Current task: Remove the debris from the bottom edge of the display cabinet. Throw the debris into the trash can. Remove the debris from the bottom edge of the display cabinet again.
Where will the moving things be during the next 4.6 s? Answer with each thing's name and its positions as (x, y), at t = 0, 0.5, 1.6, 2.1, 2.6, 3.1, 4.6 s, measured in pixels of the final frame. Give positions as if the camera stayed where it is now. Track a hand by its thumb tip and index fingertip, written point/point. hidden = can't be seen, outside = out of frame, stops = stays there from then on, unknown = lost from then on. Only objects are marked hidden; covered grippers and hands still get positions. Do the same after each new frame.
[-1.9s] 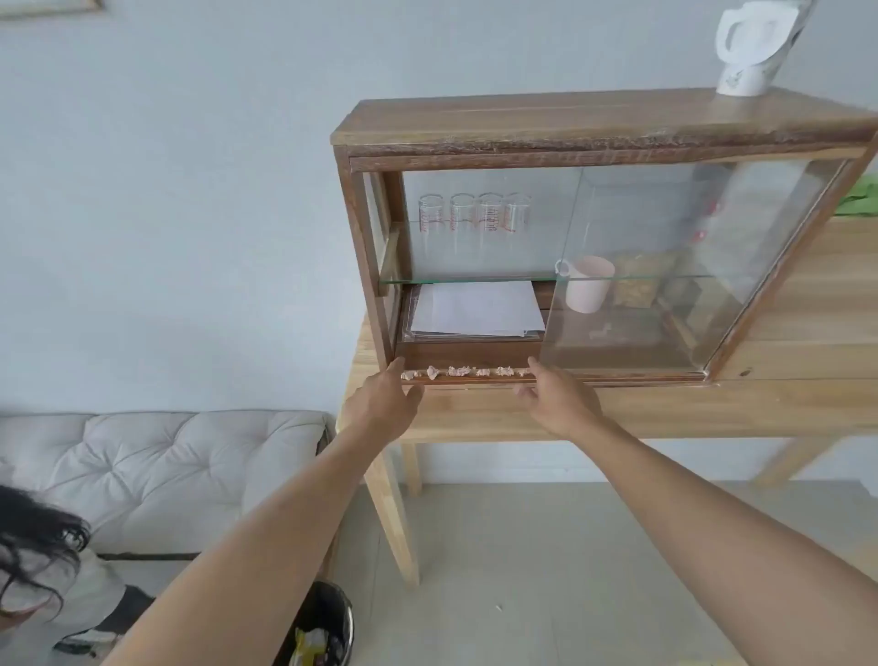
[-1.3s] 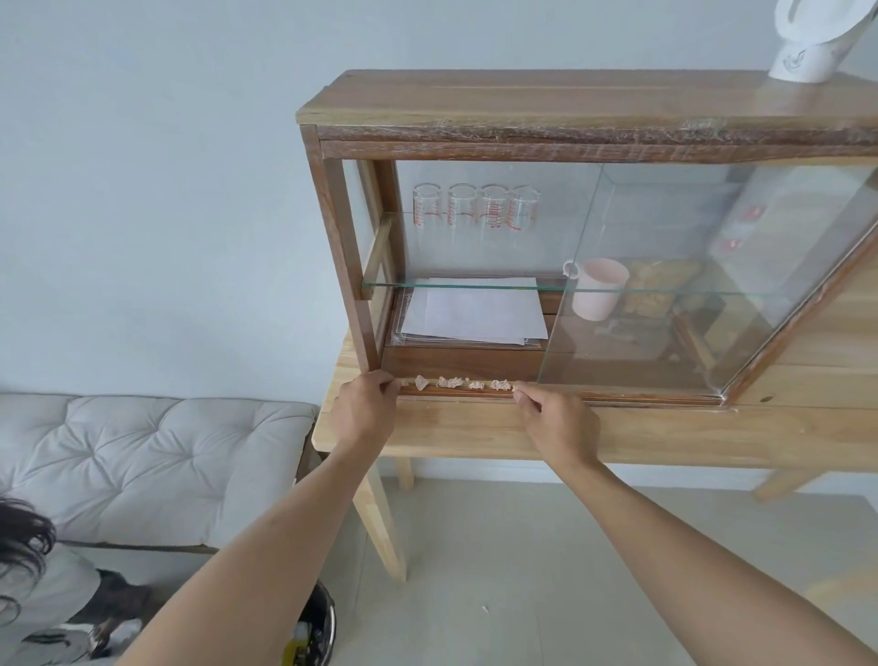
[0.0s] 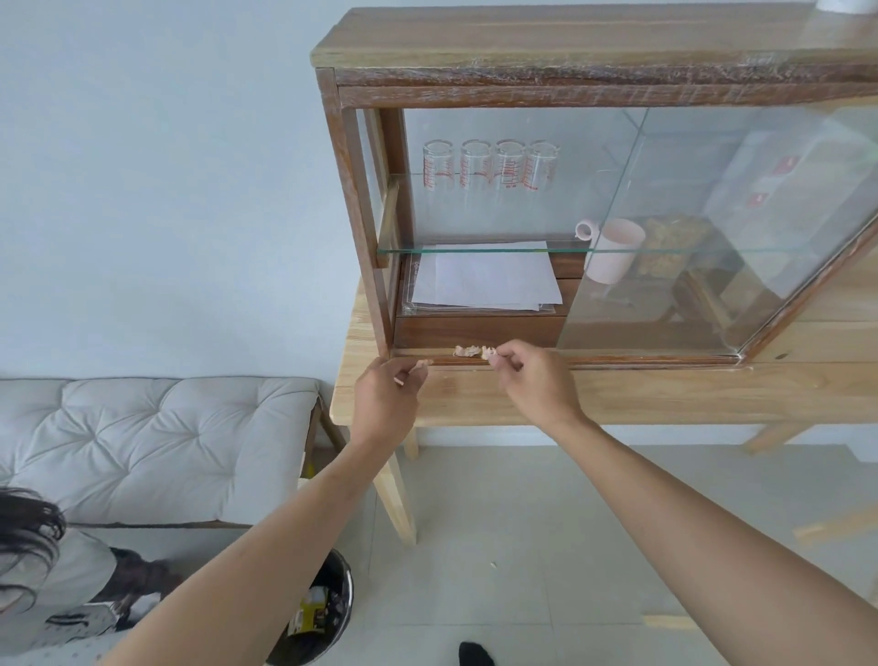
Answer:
small clump of pale debris: (424, 363) (283, 450) (279, 626) hidden hidden hidden hidden
small clump of pale debris: (488, 353) (351, 443) (305, 598) hidden hidden hidden hidden
small scrap of pale debris: (476, 350) (476, 350) (476, 350) (476, 350) (476, 350) (476, 350) (504, 356)
left hand: (418, 366)/(419, 368) (284, 455)/(286, 460) (283, 624)/(273, 622) (236, 579)/(211, 561) (215, 459)/(186, 419) (389, 385)/(373, 341) (472, 341)/(481, 349)
right hand: (494, 358)/(492, 362) (355, 447)/(355, 452) (307, 602)/(312, 578) (254, 550)/(268, 521) (232, 447)/(259, 414) (424, 368)/(442, 352) (507, 358)/(504, 360)

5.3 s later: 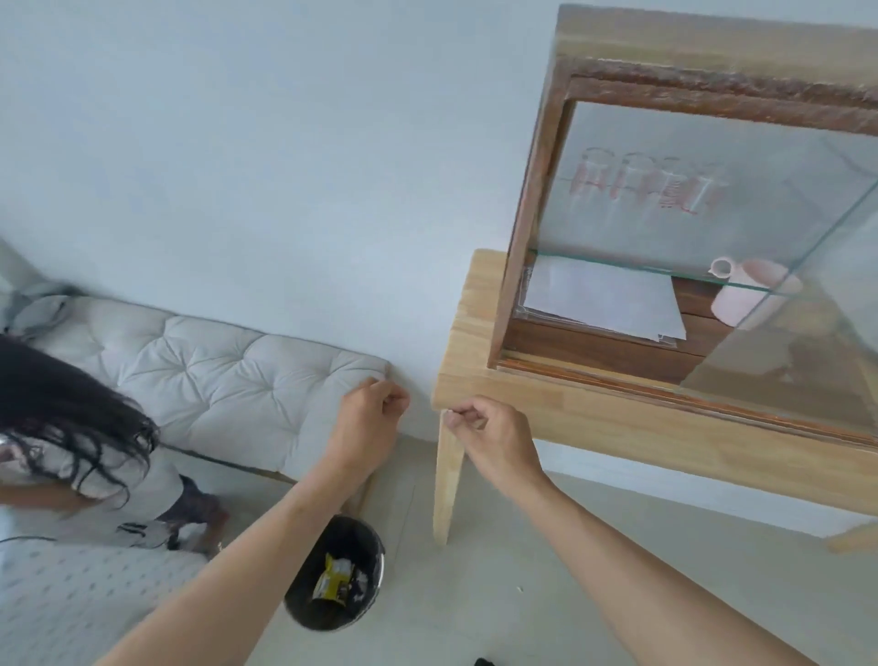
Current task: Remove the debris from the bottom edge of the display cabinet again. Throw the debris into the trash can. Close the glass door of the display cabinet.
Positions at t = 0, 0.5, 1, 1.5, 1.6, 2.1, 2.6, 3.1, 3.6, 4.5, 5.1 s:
small clump of pale debris: hidden (305, 517) (304, 571) hidden hidden hidden hidden hidden hidden hidden hidden
small scrap of pale debris: (446, 412) (355, 507) hidden hidden hidden hidden hidden hidden hidden hidden hidden
sliding glass cabinet door: (816, 323) (816, 323) (816, 323) (816, 323) (816, 323) (816, 323) outside (813, 304) (727, 288) (666, 272) (679, 273)
left hand: (393, 406)/(402, 408) (301, 511)/(307, 510) (312, 571)/(304, 560) (268, 479)/(259, 453) (266, 455)/(256, 425) (440, 386)/(434, 336) (539, 320)/(528, 275) (541, 320)/(521, 270) (537, 324)/(524, 271) (540, 332)/(536, 276) (541, 322)/(530, 253)
right hand: (446, 413)/(448, 421) (355, 507)/(357, 513) (352, 566)/(360, 548) (311, 454)/(323, 435) (318, 424)/(328, 407) (569, 385)/(565, 379) (826, 339)/outside (720, 326)/(802, 247) (660, 313)/(727, 237) (675, 321)/(742, 236) (784, 294)/(808, 251)

